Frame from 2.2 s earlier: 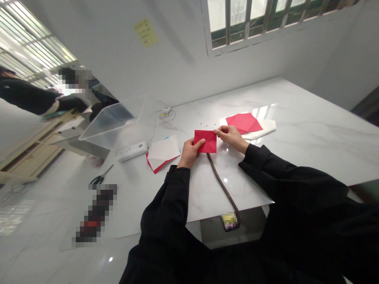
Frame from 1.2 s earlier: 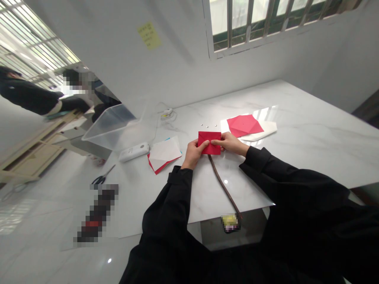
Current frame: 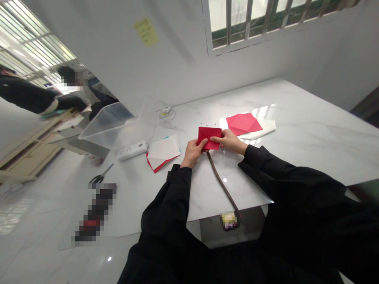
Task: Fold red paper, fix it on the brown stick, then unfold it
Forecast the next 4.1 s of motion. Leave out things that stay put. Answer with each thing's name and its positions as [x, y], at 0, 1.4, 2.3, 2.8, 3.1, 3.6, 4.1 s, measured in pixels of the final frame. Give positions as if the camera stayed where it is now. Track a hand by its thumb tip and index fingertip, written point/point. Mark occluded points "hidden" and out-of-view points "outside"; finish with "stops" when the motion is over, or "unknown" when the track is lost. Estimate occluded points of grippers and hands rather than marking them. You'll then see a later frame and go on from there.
folded red paper: [210, 138] [184, 135] [196, 139] [200, 139] stops
small white pushpin: [207, 124] [204, 129] [211, 135] [204, 135] [203, 139] stops
left hand: [210, 139]/[209, 141] [184, 134]/[185, 136] [194, 137]/[194, 139] [199, 138]/[199, 139] [202, 139]/[202, 139] stops
right hand: [209, 139]/[212, 140] [205, 129]/[206, 125] [211, 132]/[214, 135] [206, 135]/[206, 134] [204, 141]/[204, 141] stops

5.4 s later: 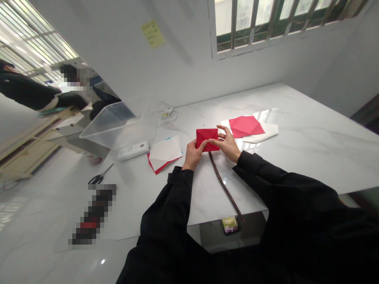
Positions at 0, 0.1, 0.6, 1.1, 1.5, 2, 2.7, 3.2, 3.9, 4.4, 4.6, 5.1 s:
folded red paper: [208, 140] [208, 140] [208, 140] [208, 140] [208, 141] [209, 138] [218, 129] [217, 131] [212, 142] stops
brown stick: [224, 186] [224, 186] [224, 186] [224, 186] [224, 186] [224, 186] [224, 186] [198, 183] [191, 182] stops
right hand: [209, 140]/[216, 127] [209, 140]/[216, 129] [209, 140]/[209, 136] [208, 140]/[211, 135] [208, 140]/[210, 136] [211, 135]/[211, 133] [219, 129]/[220, 128] [219, 131]/[216, 130] [214, 141]/[213, 138] stops

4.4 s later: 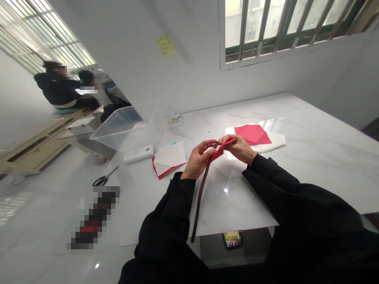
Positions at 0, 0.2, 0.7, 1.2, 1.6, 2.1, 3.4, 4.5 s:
folded red paper: [220, 150] [220, 150] [218, 150] [220, 149] [219, 148] [219, 143] [224, 138] [216, 135]
brown stick: [200, 192] [199, 192] [198, 193] [198, 194] [199, 194] [213, 195] [217, 184] [206, 183]
left hand: [217, 150]/[216, 142] [217, 151]/[217, 143] [215, 149]/[216, 142] [216, 150]/[217, 143] [214, 149]/[217, 142] [214, 149]/[213, 142] [221, 157]/[221, 148] [213, 152]/[213, 148]
right hand: [221, 147]/[223, 145] [221, 147]/[223, 144] [221, 146]/[222, 143] [222, 148]/[225, 144] [221, 147]/[222, 142] [220, 144]/[218, 136] [224, 137]/[228, 135] [232, 128]/[232, 142]

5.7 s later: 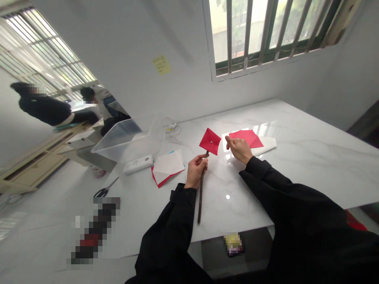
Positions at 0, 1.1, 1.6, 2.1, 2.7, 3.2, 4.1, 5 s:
folded red paper: [210, 141] [211, 143] [211, 142] [211, 142] [212, 142] [212, 142] [191, 144] [197, 154]
brown stick: [201, 187] [201, 188] [201, 187] [201, 187] [201, 187] [201, 188] [224, 173] [225, 188]
small white pushpin: [211, 142] [211, 143] [212, 142] [212, 142] [212, 143] [213, 142] [191, 143] [197, 152]
left hand: [209, 158]/[209, 155] [209, 158]/[208, 156] [209, 159]/[208, 156] [209, 158]/[208, 156] [209, 158]/[209, 156] [210, 159]/[209, 156] [205, 156]/[202, 154] [194, 152]/[195, 154]
right hand: [226, 136]/[228, 151] [224, 139]/[228, 154] [223, 140]/[227, 154] [223, 139]/[227, 155] [226, 136]/[228, 150] [225, 138]/[227, 150] [212, 165]/[211, 171] [210, 168]/[209, 171]

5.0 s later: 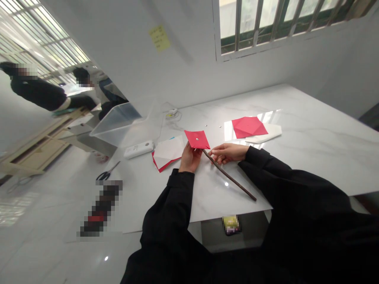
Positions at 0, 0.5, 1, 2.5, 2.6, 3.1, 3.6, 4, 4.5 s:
folded red paper: [197, 140] [206, 141] [206, 142] [207, 140] [207, 140] [209, 143] [210, 145] [211, 145] [203, 141]
brown stick: [225, 174] [226, 183] [227, 183] [234, 168] stops
small white pushpin: [197, 138] [206, 141] [206, 141] [208, 140] [208, 140] [210, 142] [211, 144] [212, 143] [227, 137]
left hand: [194, 138]/[195, 139] [204, 141]/[205, 136] [204, 140]/[205, 136] [208, 143]/[204, 136] [208, 143]/[203, 136] [211, 145]/[208, 138] [213, 146]/[210, 140] [213, 146]/[210, 141] [203, 143]/[200, 139]
right hand: [210, 153]/[209, 157] [211, 144]/[211, 143] [211, 144]/[210, 143] [213, 140]/[214, 138] [213, 140]/[214, 137] [211, 145]/[210, 142] [213, 144]/[213, 144] [214, 145]/[212, 145] [229, 140]/[228, 140]

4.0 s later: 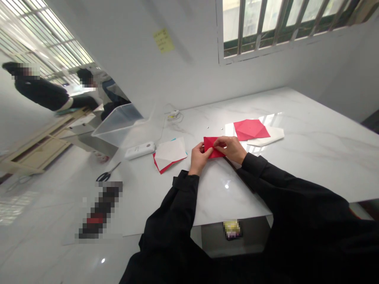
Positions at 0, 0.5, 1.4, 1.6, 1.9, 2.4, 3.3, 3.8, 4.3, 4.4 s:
folded red paper: [213, 147] [205, 143] [203, 142] [201, 141] [198, 141] [207, 141] stops
small white pushpin: [214, 145] [229, 139] hidden hidden hidden hidden hidden hidden hidden hidden
left hand: [215, 148]/[212, 143] [204, 145]/[201, 141] [201, 144]/[198, 141] [200, 144]/[197, 141] [197, 143]/[194, 141] [211, 145]/[197, 134] [205, 145]/[196, 136] [202, 142]/[192, 137] [209, 149]/[206, 144] [208, 147]/[206, 145]
right hand: [216, 147]/[214, 148] [231, 142]/[230, 142] [239, 162]/[236, 163] [231, 154]/[229, 157] [225, 132]/[223, 131] [213, 144]/[216, 137] [224, 140]/[218, 137] [223, 141]/[212, 133] [222, 139]/[214, 139] [221, 140]/[213, 140]

